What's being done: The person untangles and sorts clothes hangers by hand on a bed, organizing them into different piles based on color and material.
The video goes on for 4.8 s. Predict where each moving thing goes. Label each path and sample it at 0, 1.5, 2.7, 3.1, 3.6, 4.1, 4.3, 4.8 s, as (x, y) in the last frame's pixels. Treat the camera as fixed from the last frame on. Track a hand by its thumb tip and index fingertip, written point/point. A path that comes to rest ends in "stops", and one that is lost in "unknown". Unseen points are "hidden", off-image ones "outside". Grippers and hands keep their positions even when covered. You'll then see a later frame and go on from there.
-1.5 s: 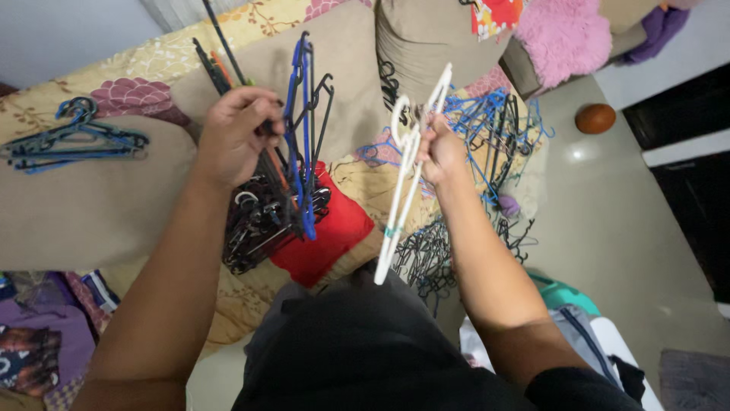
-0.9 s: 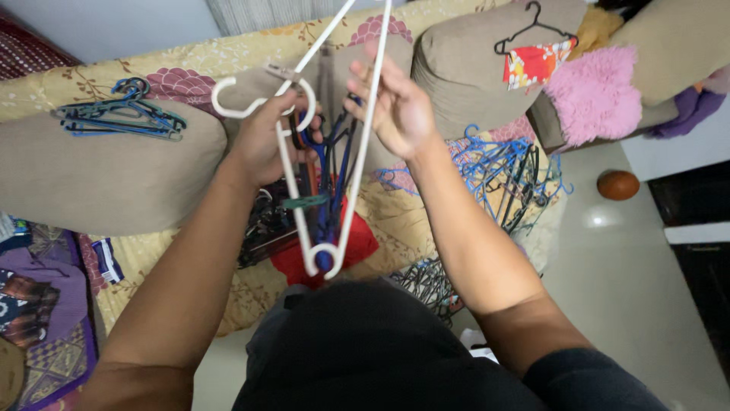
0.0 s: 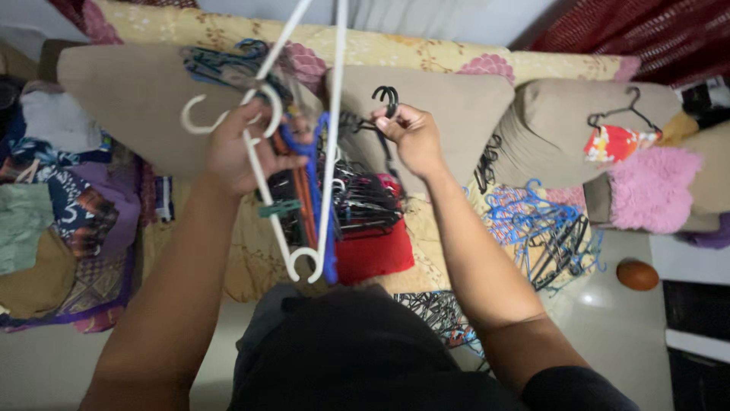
white plastic hanger: (291, 131) (211, 142) (279, 273) (282, 268) (191, 258) (163, 183) (174, 175) hidden
bunch of blue, orange and black hangers: (299, 171) (184, 175) (308, 300) (289, 286) (183, 276) (174, 202) (183, 195) (179, 200)
left hand: (254, 100)/(287, 108) (198, 162)/(212, 184) (285, 283)/(286, 280) (296, 289)/(295, 286) (186, 275)/(166, 279) (162, 172)/(152, 173) (169, 159)/(157, 162) (165, 173)/(149, 175)
right hand: (380, 123)/(377, 119) (254, 146)/(257, 119) (316, 294)/(307, 260) (320, 305)/(302, 262) (246, 290)/(246, 267) (271, 266)/(276, 251) (277, 268)/(282, 253) (285, 272)/(292, 260)

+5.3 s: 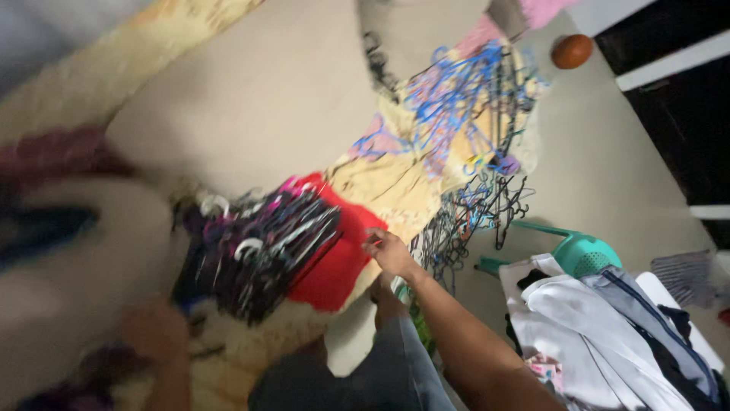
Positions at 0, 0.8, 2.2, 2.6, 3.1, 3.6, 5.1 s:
bunch of black and gray hangers: (502, 108) (530, 90) (578, 60) (506, 73) (477, 67) (465, 73) hidden
blue plastic hanger: hidden hidden hidden hidden (464, 91) (466, 94) (493, 112)
left hand: (146, 293)/(121, 300) (440, 177)/(432, 166) (517, 124)/(511, 105) (448, 121)/(444, 109) (431, 106)/(425, 96) (420, 107)/(408, 101) (424, 127)/(417, 135)
right hand: (365, 247)/(366, 232) (495, 147)/(507, 143) (496, 129)/(516, 110) (457, 130)/(456, 128) (424, 155)/(423, 146) (456, 138)/(462, 119) (496, 130)/(496, 123)

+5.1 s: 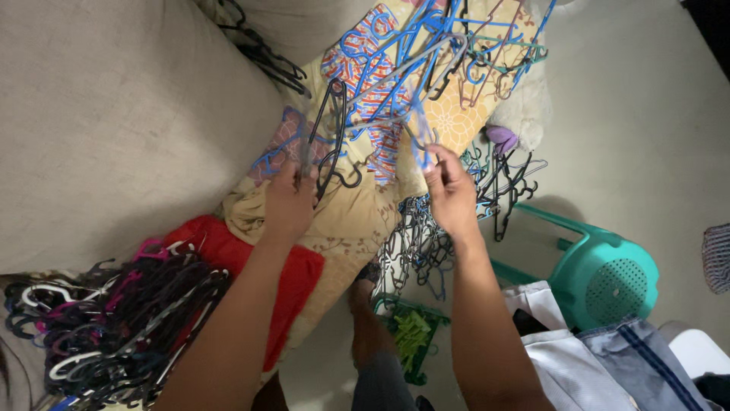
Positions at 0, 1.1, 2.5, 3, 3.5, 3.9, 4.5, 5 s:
blue plastic hanger: (420, 131) (52, 311) hidden hidden hidden hidden hidden hidden
thick black hanger: (328, 143) hidden (273, 188) (339, 153) (347, 140) (390, 145) (332, 184) (309, 223)
gray plastic hanger: (405, 80) (405, 80) (405, 80) (405, 80) (405, 80) (430, 128) (360, 177) (330, 207)
left hand: (312, 170)/(307, 181) (26, 342)/(5, 322) (190, 302)/(165, 275) (323, 194)/(307, 177) (315, 194)/(319, 189) (344, 177)/(353, 169) (309, 212)/(313, 208) (324, 281)/(310, 260)
right hand: (427, 164)/(428, 148) (78, 295)/(54, 273) (223, 266)/(232, 237) (372, 182)/(378, 176) (444, 146)/(437, 143) (450, 153)/(443, 157) (400, 193)/(391, 191) (321, 266)/(320, 264)

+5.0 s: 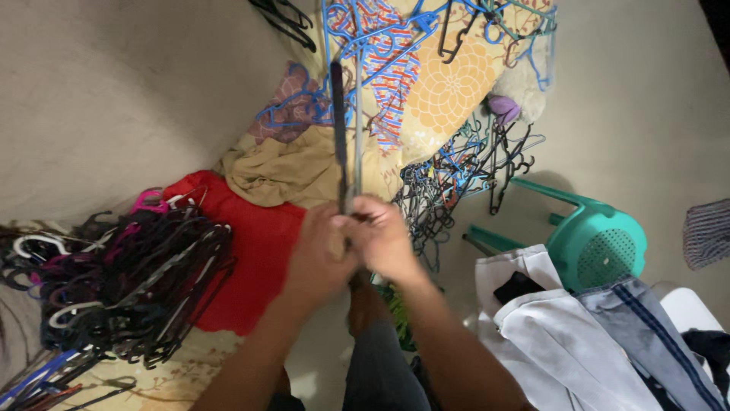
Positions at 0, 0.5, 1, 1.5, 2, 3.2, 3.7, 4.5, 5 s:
thick black hanger: (340, 160) (309, 112) (238, 89) (206, 19) (278, 39) (210, 131) (346, 158) (469, 169) (402, 164)
gray plastic hanger: (357, 148) (315, 125) (257, 114) (233, 60) (313, 47) (234, 97) (345, 131) (432, 139) (403, 169)
light blue plastic hanger: (371, 57) (371, 57) (336, 39) (444, 26) (490, 172) (321, 188) (389, 203) (451, 212) (446, 242)
blue plastic hanger: hidden (345, 22) (360, 14) outside (387, 91) (487, 235) (436, 183) (462, 220) (456, 250)
left hand: (343, 233)/(328, 210) (321, 201)/(315, 208) (287, 168)/(288, 179) (265, 121)/(267, 137) (338, 130)/(307, 117) (274, 160)/(257, 149) (383, 192)/(366, 191) (428, 193)/(427, 200) (402, 200)/(394, 202)
right hand: (339, 217)/(339, 215) (353, 155)/(344, 154) (350, 27)/(376, 26) outside (458, 131)/(413, 120) (515, 198)/(520, 146) (407, 176)/(427, 128) (409, 221)/(423, 182) (449, 183)/(431, 184)

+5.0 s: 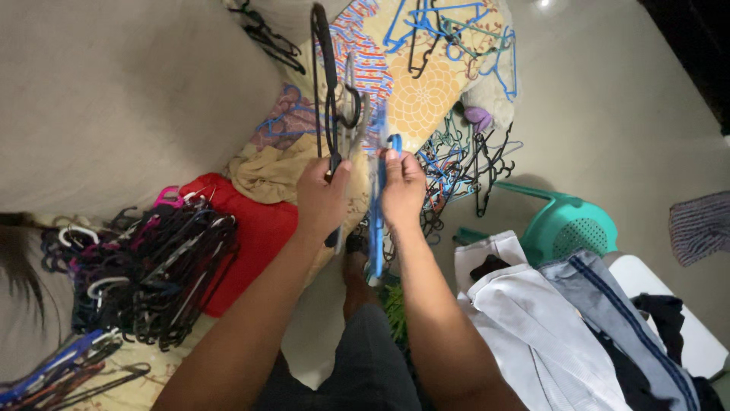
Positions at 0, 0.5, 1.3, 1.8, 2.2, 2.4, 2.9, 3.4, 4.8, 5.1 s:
thick black hanger: (328, 120) (233, 183) outside outside outside outside outside hidden hidden hidden
gray plastic hanger: (351, 143) (284, 196) outside hidden hidden hidden hidden hidden hidden hidden
light blue plastic hanger: (379, 188) (192, 172) outside outside outside outside outside hidden hidden hidden
blue plastic hanger: (384, 192) (199, 183) outside outside outside outside outside hidden hidden hidden
bunch of blue, black and green hangers: (436, 34) (436, 34) (436, 34) (436, 34) (436, 34) (436, 34) (436, 34) (436, 34) hidden (422, 94)
left hand: (350, 165)/(346, 169) (299, 214)/(292, 201) outside outside outside outside outside (269, 196)/(225, 153) (414, 182)/(400, 162) (408, 182)/(399, 166)
right hand: (389, 153)/(377, 156) (256, 188)/(251, 176) outside outside outside outside (43, 396)/(39, 366) (410, 179)/(404, 153) unknown

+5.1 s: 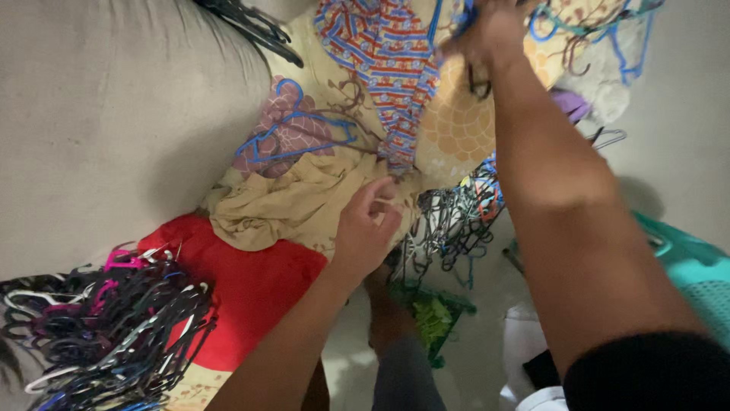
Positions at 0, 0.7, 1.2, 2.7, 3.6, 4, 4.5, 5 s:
bunch of blue, black and green hangers: (479, 29) (444, 94) (415, 101) (381, 99) (355, 116) (398, 140) (380, 120) (390, 124)
thin brown hanger: (576, 46) (576, 46) (576, 46) (451, 119) (390, 146) (470, 127) (402, 168) hidden
left hand: (399, 209)/(390, 178) (387, 178)/(381, 159) (388, 124)/(408, 136) (355, 138)/(365, 140) (315, 126)/(290, 106) (378, 141)/(378, 144) (350, 124)/(348, 115) (352, 136)/(352, 103)
right hand: (442, 50)/outside (457, 134)/(452, 113) (472, 92)/(500, 77) (400, 182)/(406, 153) (417, 160)/(400, 162) (456, 123)/(460, 130) (403, 194)/(404, 180) (463, 34)/(472, 38)

